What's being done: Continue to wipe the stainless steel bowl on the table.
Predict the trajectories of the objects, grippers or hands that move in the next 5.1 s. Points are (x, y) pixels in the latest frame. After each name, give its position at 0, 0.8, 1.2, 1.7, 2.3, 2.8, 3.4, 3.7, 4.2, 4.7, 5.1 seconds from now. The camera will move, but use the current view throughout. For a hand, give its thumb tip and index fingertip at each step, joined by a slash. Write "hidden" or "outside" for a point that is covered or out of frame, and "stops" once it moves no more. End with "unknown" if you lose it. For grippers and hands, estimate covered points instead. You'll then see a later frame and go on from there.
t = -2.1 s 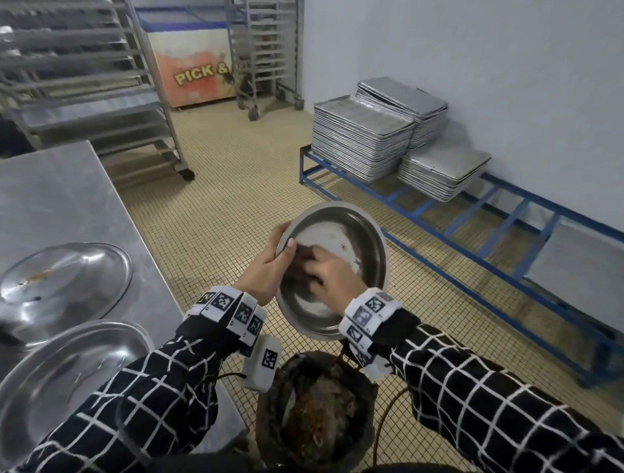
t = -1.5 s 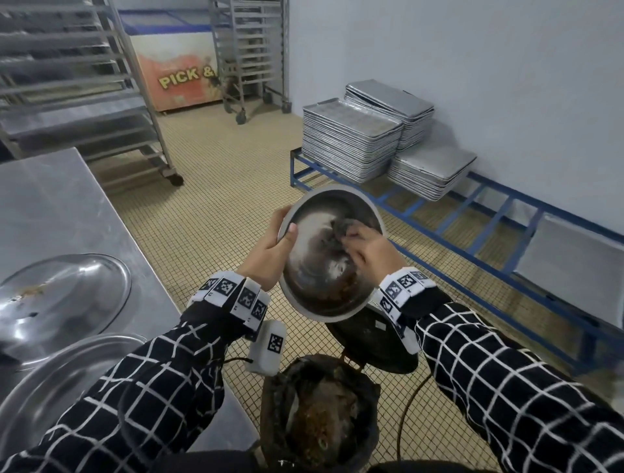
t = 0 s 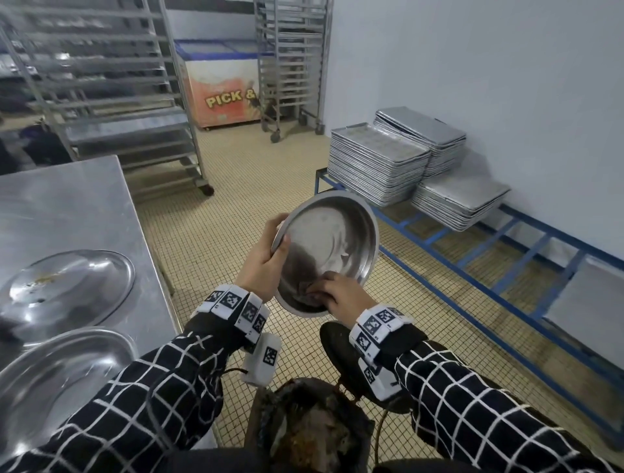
round stainless steel bowl: (325, 253) (315, 255) (309, 254) (309, 243) (312, 259) (316, 277) (289, 246) (300, 248) (298, 250) (309, 266) (308, 284)
grey-purple wiping cloth: (312, 292) (298, 300) (320, 275) (281, 279) (357, 251) (381, 263) (358, 272) (273, 288) (281, 289) (350, 246) (371, 259)
left hand: (290, 234)/(295, 216) (275, 233)/(278, 221) (271, 238)/(269, 222) (266, 228)/(264, 211) (272, 235)/(268, 220) (276, 250)/(267, 238) (256, 249)/(244, 224) (261, 243)/(256, 226) (256, 236)/(249, 218) (271, 237)/(267, 227) (272, 248)/(269, 248)
right hand: (320, 296)/(307, 289) (310, 300)/(297, 294) (320, 269)/(319, 262) (283, 299)/(277, 274) (346, 272)/(362, 245) (368, 267)/(369, 270) (365, 268)/(357, 269) (276, 306)/(271, 283) (282, 310)/(274, 288) (340, 271)/(353, 242) (357, 265)/(360, 266)

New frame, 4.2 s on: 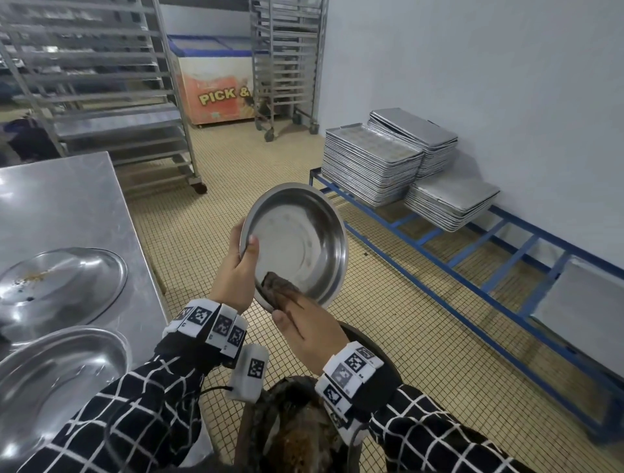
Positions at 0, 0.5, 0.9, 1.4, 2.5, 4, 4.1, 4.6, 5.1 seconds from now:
round stainless steel bowl: (293, 249) (305, 265) (303, 283) (292, 223) (288, 245) (277, 231) (271, 240) (286, 243) (294, 253)
grey-purple wiping cloth: (276, 288) (345, 245) (366, 258) (348, 273) (259, 283) (338, 283) (345, 269) (264, 291) (271, 294)
left hand: (252, 235)/(244, 216) (267, 235)/(263, 225) (268, 247)/(264, 246) (271, 255)/(267, 243) (243, 244)/(237, 220) (248, 253)/(248, 241) (239, 252)/(242, 242) (243, 230)/(251, 220) (250, 233)/(254, 225)
right hand: (277, 308)/(270, 286) (335, 270)/(347, 241) (352, 264)/(354, 265) (348, 248)/(344, 252) (255, 307)/(251, 287) (345, 260)/(339, 268) (348, 265)/(340, 268) (279, 308)/(271, 287) (277, 311)/(271, 291)

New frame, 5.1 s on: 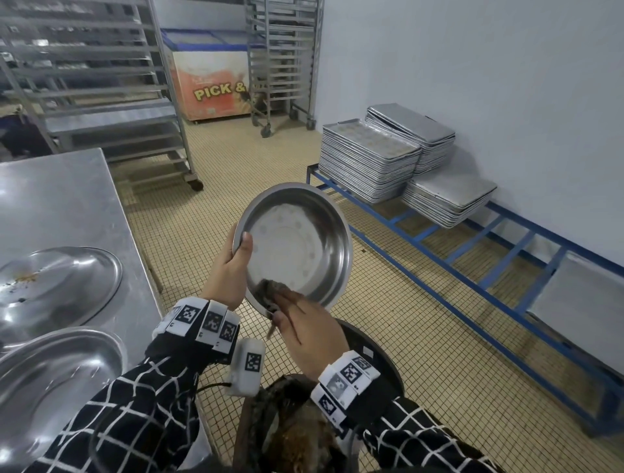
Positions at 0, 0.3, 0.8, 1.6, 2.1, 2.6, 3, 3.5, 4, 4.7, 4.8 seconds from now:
round stainless steel bowl: (293, 252) (303, 278) (310, 311) (319, 294) (321, 280) (322, 288) (319, 269) (316, 257) (320, 262) (322, 229) (324, 233)
grey-purple wiping cloth: (270, 294) (333, 273) (337, 278) (369, 269) (378, 270) (382, 273) (379, 269) (379, 261) (382, 253) (377, 251) (383, 252)
left hand: (248, 232)/(252, 224) (261, 248)/(275, 250) (267, 273)/(278, 294) (272, 267)/(288, 279) (281, 270)/(283, 266) (273, 264)/(283, 261) (278, 262)/(266, 252) (272, 252)/(273, 244) (277, 242)/(273, 237) (305, 262)/(302, 252) (301, 255)/(282, 233)
right hand: (276, 311)/(269, 291) (332, 291)/(338, 263) (349, 288)/(342, 258) (374, 267)/(375, 278) (384, 267)/(384, 273) (387, 272)/(383, 278) (383, 262)/(382, 266) (387, 255)/(385, 258) (386, 246)/(386, 245) (378, 244)/(382, 244) (380, 246)/(383, 246)

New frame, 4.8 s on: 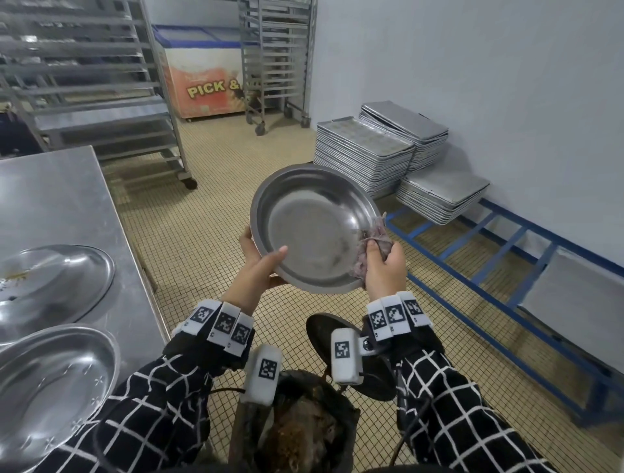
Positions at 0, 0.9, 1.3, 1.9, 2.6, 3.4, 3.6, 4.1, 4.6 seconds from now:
round stainless steel bowl: (315, 228) (294, 225) (289, 239) (286, 244) (283, 272) (306, 282) (307, 277) (305, 272) (313, 279)
grey-purple wiping cloth: (373, 247) (339, 260) (327, 259) (284, 303) (317, 285) (328, 274) (306, 274) (340, 258) (325, 236)
left hand: (292, 249)/(273, 229) (254, 242)/(245, 222) (253, 244)/(240, 217) (249, 240)/(236, 220) (266, 247)/(247, 224) (261, 255)/(272, 266) (265, 255)/(275, 267) (261, 248)/(276, 252) (268, 252)/(280, 253)
right hand: (370, 240)/(374, 240) (344, 255)/(343, 260) (327, 263)/(333, 246) (295, 304)/(282, 294) (313, 292)/(309, 290) (330, 293)/(335, 273) (311, 299)/(311, 271) (342, 266)/(356, 238) (327, 252)/(336, 221)

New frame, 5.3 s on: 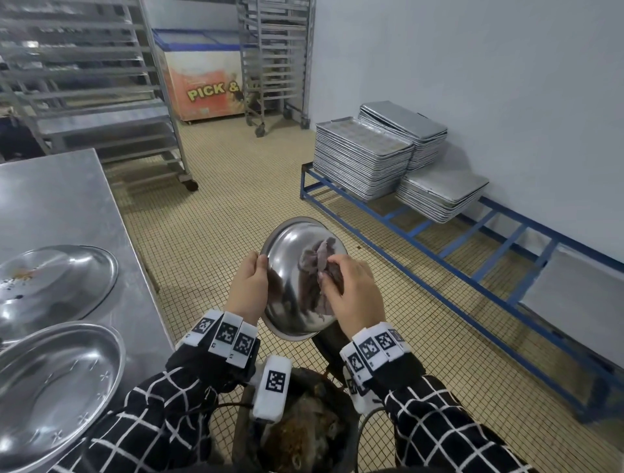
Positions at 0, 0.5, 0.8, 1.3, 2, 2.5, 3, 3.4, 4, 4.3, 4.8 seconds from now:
round stainless steel bowl: (303, 278) (301, 293) (309, 303) (313, 295) (325, 289) (319, 306) (318, 283) (314, 281) (325, 287) (327, 298) (318, 292)
grey-purple wiping cloth: (324, 263) (350, 290) (337, 287) (350, 269) (376, 313) (343, 259) (342, 244) (335, 251) (373, 315) (360, 255) (317, 257)
left hand: (265, 255)/(277, 257) (273, 263)/(280, 277) (295, 263)/(298, 280) (287, 250)/(293, 255) (281, 249)/(291, 260) (301, 262)/(307, 276) (287, 246)/(298, 262) (289, 248)/(293, 269) (270, 253)/(281, 265) (287, 266)/(292, 265) (286, 254)/(296, 267)
right hand: (327, 273)/(332, 263) (368, 265)/(366, 272) (342, 260)/(339, 265) (355, 273)/(362, 247) (386, 267)/(372, 268) (350, 255)/(346, 261) (345, 258)/(349, 237) (319, 278)/(324, 254) (389, 262)/(374, 264) (363, 248)/(351, 256) (314, 273)/(313, 260)

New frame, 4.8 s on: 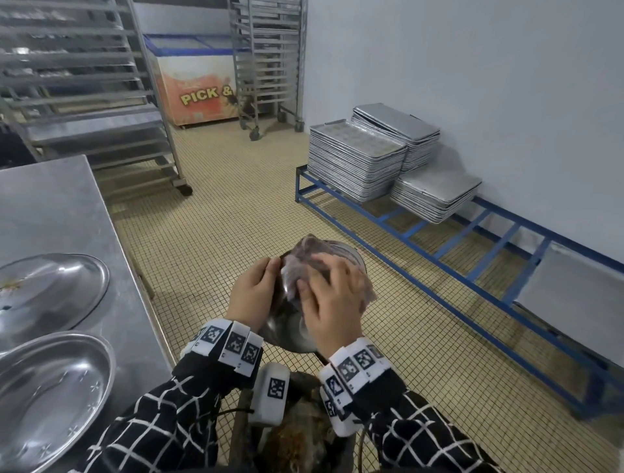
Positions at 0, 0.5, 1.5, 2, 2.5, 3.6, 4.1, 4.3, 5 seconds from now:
round stainless steel bowl: (310, 296) (308, 290) (323, 301) (311, 315) (311, 293) (324, 291) (317, 309) (323, 296) (321, 294)
grey-purple wiping cloth: (308, 261) (330, 267) (372, 288) (347, 268) (332, 269) (384, 303) (330, 273) (312, 259) (351, 323)
left hand: (277, 259)/(287, 272) (274, 254)/(286, 269) (288, 274)/(289, 269) (283, 269)/(290, 285) (283, 259)/(293, 275) (270, 265)/(282, 268) (298, 273)/(303, 287) (289, 265)/(301, 268) (285, 266)/(288, 286)
right hand: (306, 278)/(304, 265) (333, 271)/(341, 250) (376, 263)/(364, 275) (352, 258)/(351, 253) (339, 266)/(345, 246) (385, 271)/(376, 267) (341, 264)/(336, 260) (316, 285)/(311, 263) (358, 281)/(351, 286)

